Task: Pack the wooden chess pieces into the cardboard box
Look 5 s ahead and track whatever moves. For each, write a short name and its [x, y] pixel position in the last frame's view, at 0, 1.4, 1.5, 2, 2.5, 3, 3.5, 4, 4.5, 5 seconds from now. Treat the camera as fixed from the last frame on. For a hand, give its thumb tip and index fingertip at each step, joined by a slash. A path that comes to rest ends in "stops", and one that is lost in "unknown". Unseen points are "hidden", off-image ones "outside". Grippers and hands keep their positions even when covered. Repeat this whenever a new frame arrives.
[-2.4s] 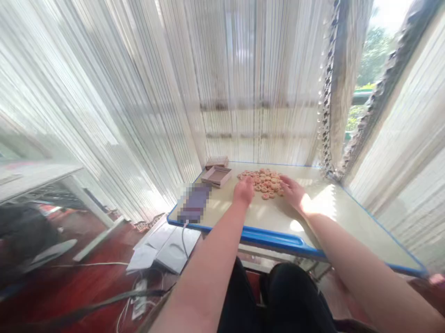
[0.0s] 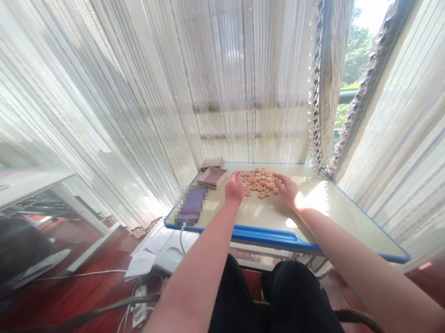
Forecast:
shallow cardboard box: [212, 176] [212, 179] [212, 178] [212, 177] [217, 177] [250, 191] [264, 210] stops
left hand: [238, 174]/[241, 171] [198, 173]/[202, 178] [199, 173]/[203, 177] [198, 169]/[203, 172] [205, 176]/[207, 179] [236, 184]/[235, 180] [248, 197]/[247, 200] [252, 194]/[252, 196] [254, 170]/[253, 176] [254, 175]/[251, 183]
right hand: [275, 179]/[271, 174] [214, 185]/[219, 175] [214, 185]/[220, 176] [219, 177]/[224, 172] [228, 175]/[230, 171] [266, 191]/[262, 189] [284, 204]/[278, 205] [277, 192]/[274, 191] [276, 187]/[273, 188] [274, 184]/[269, 183]

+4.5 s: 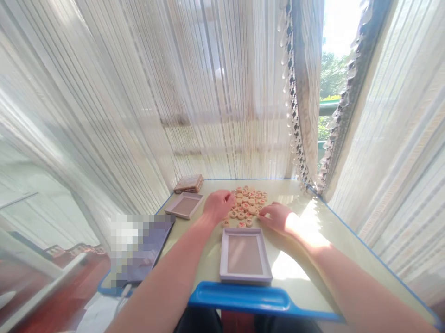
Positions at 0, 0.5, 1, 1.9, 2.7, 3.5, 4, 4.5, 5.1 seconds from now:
left hand: [234, 196]/[233, 204] [235, 202]/[232, 211] [234, 204]/[238, 204] [231, 203]/[239, 200] [236, 206]/[237, 206] [235, 208]/[241, 211] [234, 208]/[241, 210] [235, 205]/[243, 200] [240, 208]/[241, 204]
right hand: [261, 215]/[258, 216] [259, 211]/[254, 210] [256, 211]/[255, 215] [257, 207]/[252, 195] [264, 208]/[262, 209] [276, 204]/[271, 204] [271, 206]/[270, 206] unknown

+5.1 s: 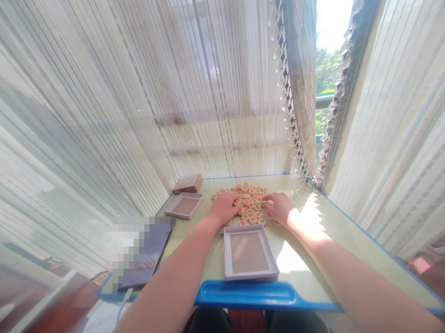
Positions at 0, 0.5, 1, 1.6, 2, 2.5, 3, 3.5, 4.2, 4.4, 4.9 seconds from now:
pile of round wooden chess pieces: [248, 203] [247, 203] [241, 202] [240, 202] [241, 203] stops
left hand: [240, 205]/[241, 201] [236, 201]/[237, 205] [233, 204]/[240, 207] [232, 208]/[242, 205] [231, 209]/[239, 211] [230, 206]/[238, 205] [230, 205]/[233, 203] [229, 199]/[229, 196] [225, 202]/[228, 200] [222, 200]/[222, 200] [221, 202]/[222, 203]
right hand: [268, 202]/[262, 201] [269, 201]/[264, 199] [245, 200]/[241, 194] [249, 210]/[243, 212] [245, 208]/[244, 212] [245, 204]/[247, 209] [248, 196]/[247, 195] [247, 200]/[247, 203] [247, 203]/[249, 206] [247, 200]/[248, 202] [252, 197]/[251, 195]

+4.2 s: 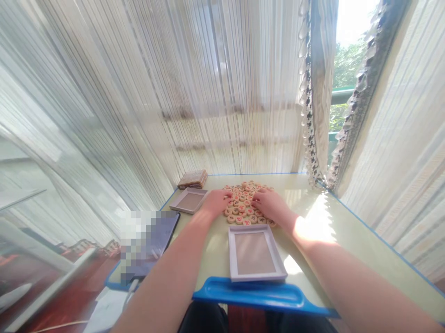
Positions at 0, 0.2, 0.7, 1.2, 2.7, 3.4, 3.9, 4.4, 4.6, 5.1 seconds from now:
left hand: [230, 199]/[233, 197] [226, 197]/[227, 197] [226, 199]/[227, 200] [226, 197]/[230, 197] [217, 208]/[225, 204] [217, 204]/[225, 197] [222, 199]/[232, 195] [230, 198]/[235, 198] [231, 198]/[236, 198] [234, 199]/[235, 201]
right hand: [252, 200]/[254, 204] [253, 198]/[253, 200] [258, 195]/[256, 193] [258, 199]/[255, 196] [245, 211]/[244, 211] [255, 207]/[254, 207] [254, 205]/[255, 206] [252, 206]/[255, 207] [251, 207]/[251, 209] [272, 200]/[268, 200]

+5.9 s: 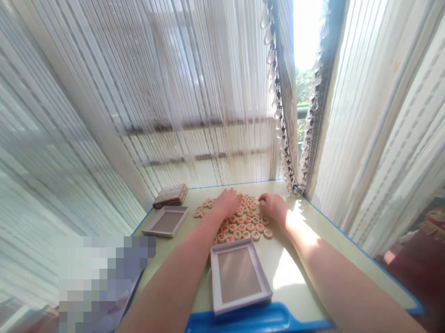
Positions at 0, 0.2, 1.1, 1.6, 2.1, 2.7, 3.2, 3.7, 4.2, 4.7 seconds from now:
left hand: [241, 198]/[239, 198] [236, 200]/[235, 206] [215, 198]/[222, 196] [217, 197]/[217, 191] [206, 199]/[208, 195] [200, 201]/[198, 187] [204, 198]/[205, 190] [201, 200]/[201, 185] [220, 196]/[224, 193] [231, 200]/[232, 201]

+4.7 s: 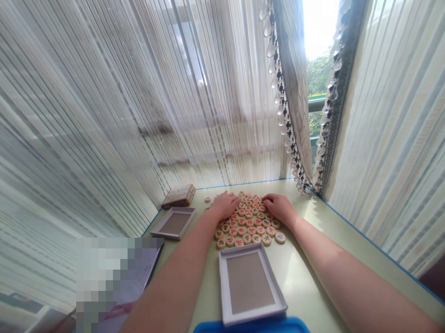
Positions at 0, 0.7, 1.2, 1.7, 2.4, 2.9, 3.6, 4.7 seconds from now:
left hand: [238, 199]/[240, 201] [243, 204]/[238, 198] [248, 207]/[241, 205] [235, 194]/[230, 189] [215, 191]/[216, 194] [239, 198]/[238, 201] [234, 196]/[234, 201] [228, 203]/[228, 207]
right hand: [266, 200]/[261, 201] [267, 199]/[261, 200] [267, 199]/[261, 200] [266, 200]/[261, 201] [266, 200]/[261, 201] [266, 200]/[261, 201] [267, 199]/[262, 199] [250, 218]/[248, 217]

